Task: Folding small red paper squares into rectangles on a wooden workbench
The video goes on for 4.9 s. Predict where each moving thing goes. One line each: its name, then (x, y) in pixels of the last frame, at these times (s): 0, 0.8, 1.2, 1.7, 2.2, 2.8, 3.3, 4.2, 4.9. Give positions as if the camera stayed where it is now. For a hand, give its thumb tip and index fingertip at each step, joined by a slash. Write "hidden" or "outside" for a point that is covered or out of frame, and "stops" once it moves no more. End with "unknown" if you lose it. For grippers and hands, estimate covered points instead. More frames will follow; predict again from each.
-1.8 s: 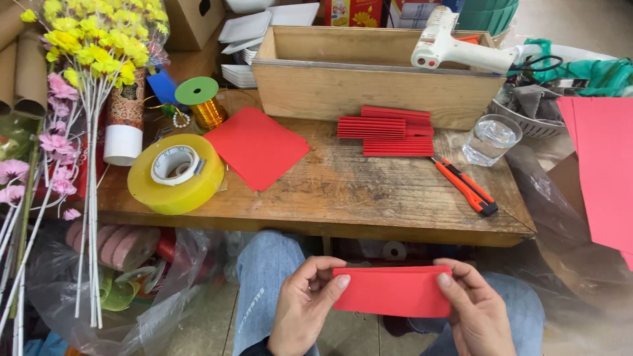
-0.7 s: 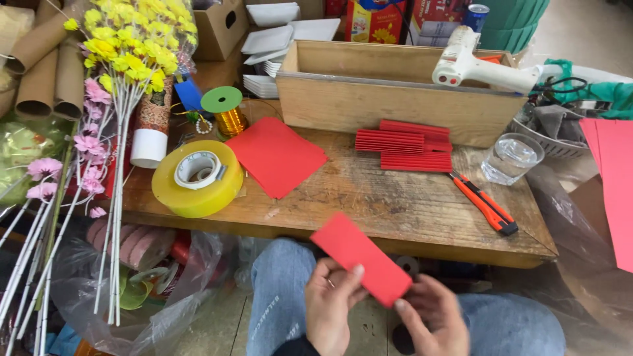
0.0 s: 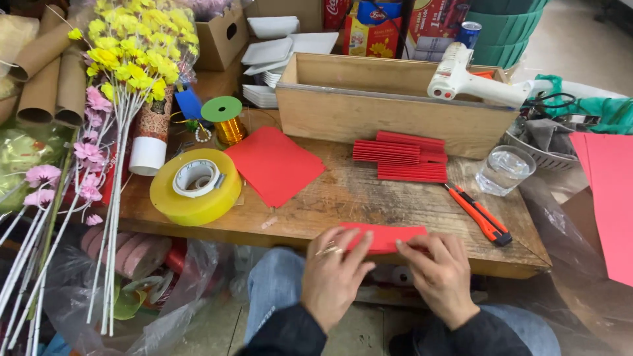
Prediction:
folded red paper piece: (383, 238) (374, 226) (373, 224) (376, 223) (379, 221) (383, 225) (377, 225) (373, 253) (391, 285)
left hand: (375, 263)/(369, 234) (364, 235)/(363, 233) (359, 233)/(363, 228) (359, 235)/(364, 232) (362, 224)/(364, 233) (376, 246)/(364, 220) (368, 262)/(347, 222) (349, 255)/(348, 256) (391, 289)/(381, 274)
right hand: (404, 250)/(398, 244) (387, 237)/(388, 235) (389, 226)/(388, 223) (392, 227)/(392, 222) (364, 247)/(371, 226) (410, 248)/(408, 227) (412, 248)/(409, 228) (407, 275)/(413, 248) (408, 305)/(409, 277)

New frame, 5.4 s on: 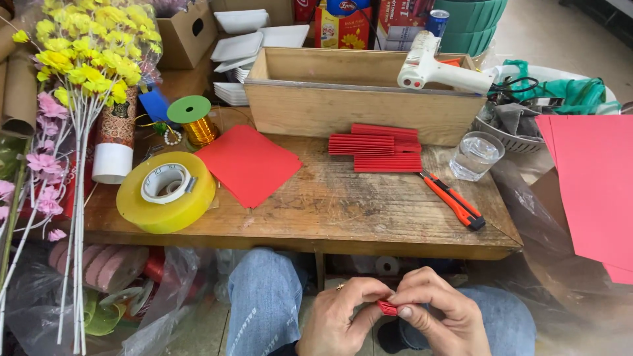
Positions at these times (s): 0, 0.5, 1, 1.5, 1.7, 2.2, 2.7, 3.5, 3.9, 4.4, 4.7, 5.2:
folded red paper piece: (388, 309) (390, 310) (394, 311) (387, 301) (385, 295) (415, 326) (424, 325) (379, 324) (368, 313) (345, 289) (349, 284) (380, 300)
left hand: (388, 306)/(388, 294) (396, 310)/(398, 291) (400, 315)/(401, 300) (387, 309)/(396, 307) (386, 309)/(402, 311) (392, 314)/(399, 303) (400, 320)/(395, 308) (384, 330)/(371, 319) (379, 335)/(375, 305) (364, 285)/(358, 279) (372, 284)/(353, 298) (398, 327)/(389, 316)
right hand: (399, 311)/(390, 304) (403, 307)/(396, 305) (403, 315)/(402, 309) (381, 325)/(390, 311) (391, 328)/(396, 319) (416, 346)/(423, 307) (445, 341)/(438, 324) (411, 327)/(415, 314) (401, 331)/(400, 322) (392, 329)/(390, 323) (383, 325)/(379, 313) (407, 269)/(405, 276)

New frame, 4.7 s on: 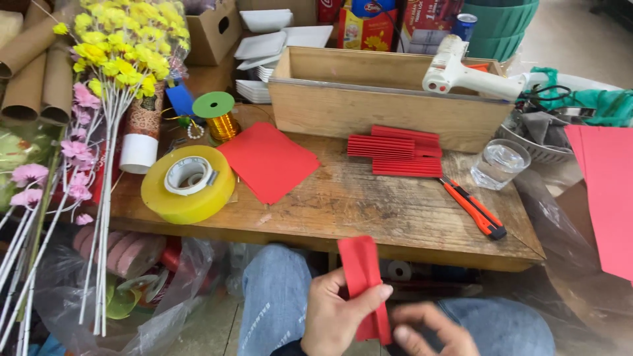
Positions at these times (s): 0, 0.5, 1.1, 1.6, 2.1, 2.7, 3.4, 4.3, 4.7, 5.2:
folded red paper piece: (365, 287) (396, 305) (395, 263) (376, 269) (377, 267) (383, 229) (372, 230) (370, 229) (370, 229) (376, 228)
left hand: (388, 288)/(368, 300) (414, 334)/(404, 322) (360, 273)/(361, 267) (362, 275)/(354, 267) (374, 273)/(371, 268) (363, 231)/(366, 225) (353, 237)/(363, 233) (354, 236)/(358, 232) (354, 237)/(358, 236) (357, 254)/(360, 226)
right hand: (396, 331)/(392, 318) (425, 276)/(421, 283) (445, 272)/(444, 273) (406, 289)/(437, 252) (407, 287)/(423, 248) (396, 240)/(390, 230) (385, 241)/(382, 237) (383, 229)/(384, 226) (383, 231)/(385, 227) (361, 250)/(363, 227)

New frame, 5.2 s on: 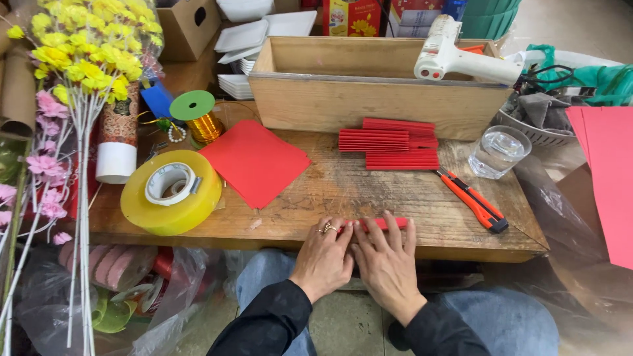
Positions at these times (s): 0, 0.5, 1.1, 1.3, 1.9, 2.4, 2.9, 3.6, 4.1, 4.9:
folded red paper piece: (369, 224) (372, 224) (368, 224) (340, 213) (354, 233) (386, 284) (389, 310) (381, 329) (373, 334) (384, 342)
left hand: (350, 253)/(352, 224) (371, 266)/(354, 221) (339, 263)/(339, 226) (313, 249)/(311, 217) (319, 256)/(322, 248) (365, 310)/(368, 309) (381, 330)/(384, 319) (380, 324)/(383, 309) (375, 321)/(377, 306) (390, 318)/(394, 315)
right hand: (354, 249)/(355, 224) (406, 241)/(403, 218) (408, 241)/(404, 218) (405, 242)/(402, 222) (388, 252)/(407, 214) (376, 282)/(382, 254) (391, 309)/(400, 277) (383, 318)/(395, 309) (384, 319)/(397, 312) (387, 305)/(397, 280)

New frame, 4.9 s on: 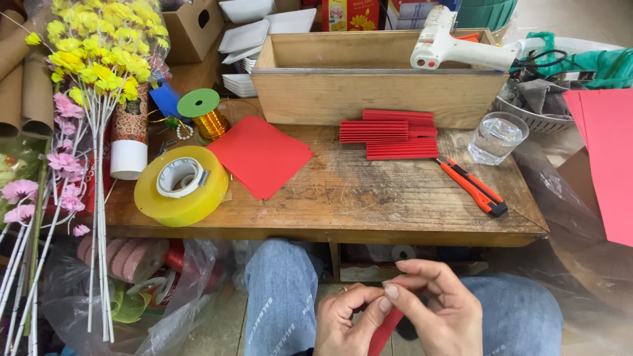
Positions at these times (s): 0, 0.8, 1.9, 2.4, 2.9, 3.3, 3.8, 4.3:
folded red paper piece: (387, 324) (396, 326) (401, 268) (363, 278) (359, 266) (363, 265) (370, 257) (366, 253)
left hand: (392, 300)/(396, 298) (399, 313)/(405, 305) (384, 307)/(387, 297) (342, 261)/(349, 268) (359, 268)/(361, 272) (324, 248)/(331, 261) (365, 270)/(367, 259) (352, 258)/(348, 261)
right hand: (390, 290)/(400, 266) (410, 282)/(405, 287) (388, 274)/(387, 261) (377, 312)/(378, 316) (388, 285)/(383, 283) (388, 287)/(385, 284) (395, 283)/(392, 281) (395, 264)/(398, 258)

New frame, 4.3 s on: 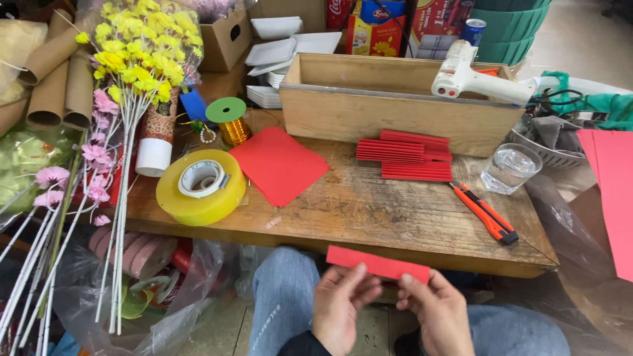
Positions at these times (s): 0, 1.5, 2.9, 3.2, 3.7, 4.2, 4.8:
folded red paper piece: (378, 266) (376, 226) (371, 227) (372, 230) (371, 235) (369, 260) (382, 270)
left hand: (364, 269)/(359, 271) (367, 226)/(367, 227) (344, 235)/(351, 232) (351, 235)/(348, 235) (352, 239)/(353, 221) (358, 258)/(358, 246) (377, 270)/(371, 258)
right hand: (405, 280)/(408, 274) (386, 226)/(385, 222) (408, 236)/(393, 236) (397, 240)/(392, 235) (400, 247)/(398, 240) (396, 275)/(405, 243) (388, 273)/(390, 263)

